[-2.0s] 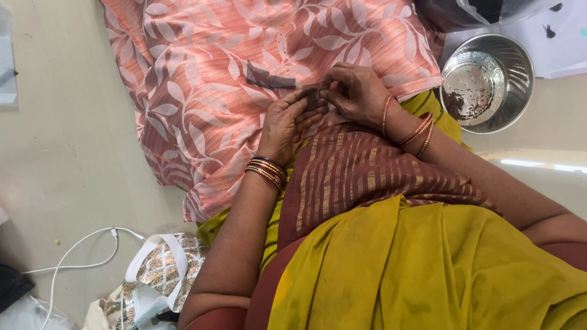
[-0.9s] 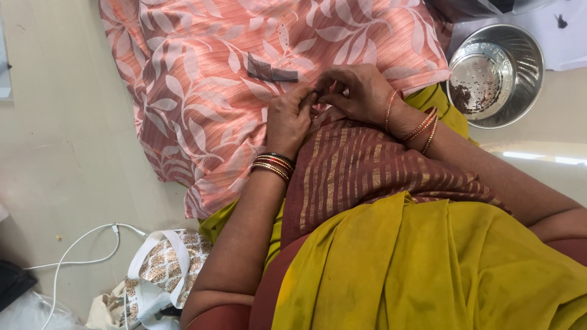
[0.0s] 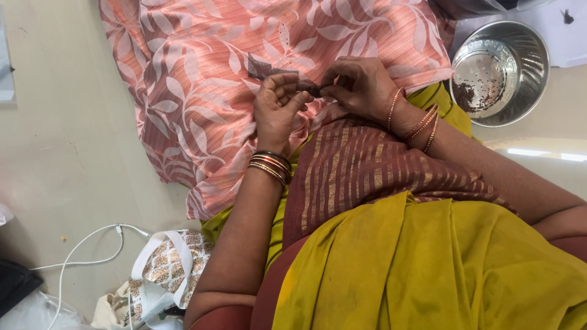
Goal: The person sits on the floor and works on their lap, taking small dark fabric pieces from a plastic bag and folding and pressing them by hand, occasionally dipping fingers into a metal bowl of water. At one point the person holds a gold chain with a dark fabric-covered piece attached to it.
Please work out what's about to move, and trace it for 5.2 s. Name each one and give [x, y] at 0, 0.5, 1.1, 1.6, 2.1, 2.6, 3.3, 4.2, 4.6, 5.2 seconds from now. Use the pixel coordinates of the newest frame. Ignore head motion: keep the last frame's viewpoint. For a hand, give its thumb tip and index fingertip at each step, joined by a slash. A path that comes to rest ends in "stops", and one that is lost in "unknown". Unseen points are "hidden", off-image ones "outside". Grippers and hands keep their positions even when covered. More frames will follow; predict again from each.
small dark folded fabric piece: [311, 89] [319, 94] [321, 104] [323, 100] [320, 96] [318, 96] [316, 94] [320, 91] [316, 86] [306, 81]
left hand: [306, 91]/[297, 78] [314, 93]/[311, 88] [318, 101]/[304, 91] [320, 102]/[312, 92] [319, 105]/[317, 92] [314, 95]/[312, 91] [315, 94]/[315, 92] [315, 93]/[307, 85] [313, 85]/[300, 76] [302, 81]/[284, 71]
right hand: [324, 93]/[326, 85] [324, 97]/[321, 91] [330, 102]/[321, 91] [324, 99]/[322, 93] [319, 95]/[326, 91] [319, 108]/[312, 90] [318, 106]/[309, 90] [324, 100]/[327, 95] [323, 113]/[311, 95] [315, 105]/[300, 71]

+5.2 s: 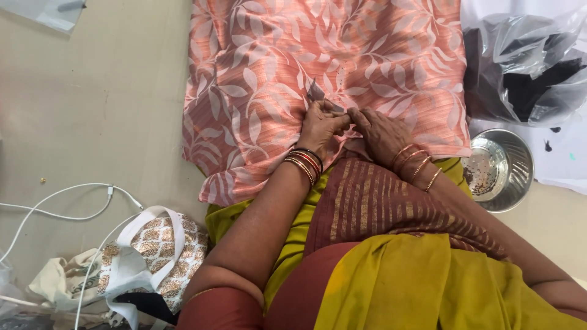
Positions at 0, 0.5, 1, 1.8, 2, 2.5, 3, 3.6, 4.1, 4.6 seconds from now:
small dark folded fabric piece: [351, 117] [356, 123] [359, 125] [361, 126] [364, 125] [364, 122] [364, 127] [362, 130] stops
left hand: [349, 116]/[333, 104] [353, 119]/[339, 106] [358, 124]/[349, 109] [356, 123]/[346, 109] [360, 127]/[353, 115] [354, 120]/[356, 119] [360, 126]/[358, 124] [358, 127]/[356, 126] [357, 125]/[354, 125] [357, 131]/[355, 130]
right hand: [352, 139]/[351, 108] [356, 132]/[365, 127] [367, 123]/[367, 133] [363, 123]/[384, 106] [368, 122]/[385, 110] [369, 119]/[391, 106] [369, 125]/[388, 110] [367, 131]/[381, 104] [362, 135]/[362, 119] [352, 148]/[367, 138]

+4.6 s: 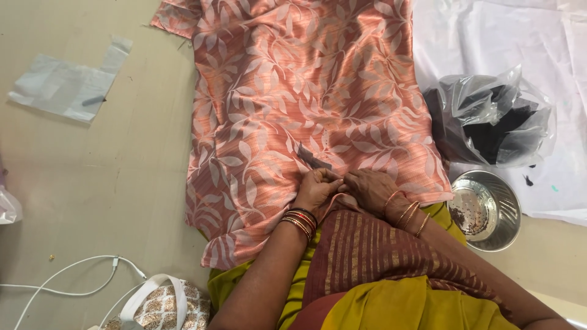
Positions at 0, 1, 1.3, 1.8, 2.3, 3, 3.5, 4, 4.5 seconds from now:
small dark folded fabric piece: [344, 179] [345, 173] [347, 176] [354, 179] [348, 172] [350, 178] [353, 181] [352, 179] [356, 182]
left hand: [342, 178]/[340, 177] [347, 175]/[347, 175] [346, 177]/[343, 174] [347, 180]/[351, 181] [344, 173]/[346, 175] [346, 176]/[346, 178] [350, 181]/[351, 182] [345, 177]/[345, 181] [354, 185]/[352, 181]
right hand: [339, 193]/[353, 183] [352, 187]/[346, 166] [346, 194]/[350, 173] [360, 177]/[357, 183] [355, 175]/[353, 172] [348, 187]/[355, 182] [355, 179]/[359, 190] [358, 183]/[356, 178] [356, 184]/[360, 181]

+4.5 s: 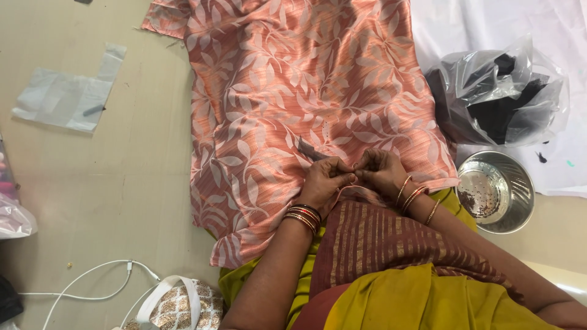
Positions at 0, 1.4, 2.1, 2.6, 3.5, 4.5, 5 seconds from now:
small dark folded fabric piece: [355, 172] [356, 171] [338, 175] [342, 172] [338, 176] [340, 166] hidden
left hand: [353, 175]/[350, 171] [352, 174]/[352, 172] [337, 174]/[338, 174] [343, 178]/[339, 175] [337, 179]/[343, 180] [336, 166]/[336, 170] [355, 176]/[350, 174]
right hand: [356, 174]/[359, 170] [355, 171]/[362, 161] [341, 183]/[348, 176] [339, 164]/[353, 184] [338, 179]/[344, 175] [340, 156]/[348, 179] [348, 155]/[347, 164]

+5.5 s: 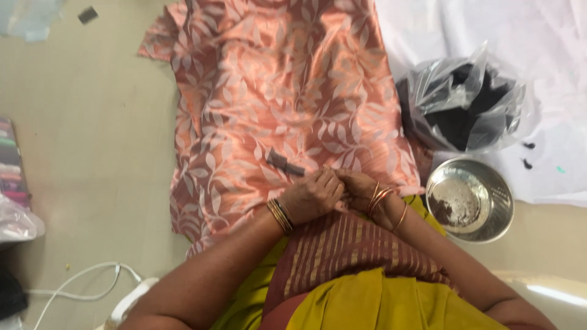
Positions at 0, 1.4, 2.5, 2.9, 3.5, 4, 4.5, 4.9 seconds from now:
dark sheer fabric piece: [294, 170] [294, 170] [294, 170] [308, 164] [313, 135] [352, 147] [355, 145] [359, 152]
left hand: [340, 194]/[332, 184] [268, 188]/[241, 175] [271, 176]/[241, 156] [276, 174]/[245, 152] [287, 181]/[255, 156] [282, 168]/[256, 149] [266, 177]/[250, 161] [334, 211]/[333, 202]
right hand: [333, 170]/[328, 177] [557, 170]/[523, 188] [352, 160]/[351, 161] [307, 155]/[304, 149] [320, 132]/[319, 125] [357, 145]/[357, 137] [361, 146]/[355, 142] [364, 153]/[363, 151]

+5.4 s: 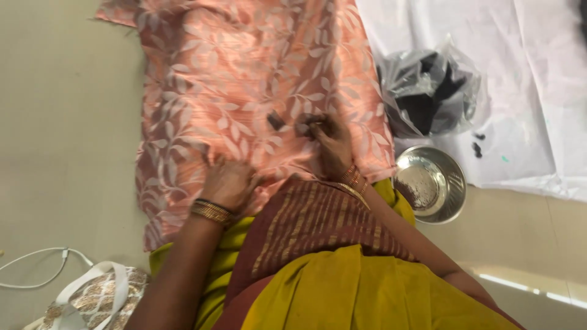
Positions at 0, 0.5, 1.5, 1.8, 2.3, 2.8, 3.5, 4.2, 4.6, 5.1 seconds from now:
dark sheer fabric piece: [307, 125] [266, 159] [265, 160] [268, 163] [271, 163] [274, 169] [271, 169] [273, 161] stops
small dark fabric scrap: [275, 121] [275, 121] [277, 128] [283, 129] [293, 123] [280, 111] stops
left hand: [264, 175]/[253, 179] [255, 152]/[265, 148] [271, 156]/[275, 157] [276, 160]/[277, 159] [275, 159]/[279, 160] [278, 164]/[280, 159] [275, 167]/[277, 162] [275, 167]/[278, 152] stops
right hand: [311, 126]/[310, 121] [277, 168]/[269, 167] [287, 142]/[284, 134] [293, 139]/[292, 135] [299, 134]/[294, 128] [381, 141]/[377, 139] [400, 197]/[400, 194] [410, 194]/[410, 190] [425, 164]/[424, 161] [271, 157]/[273, 153]

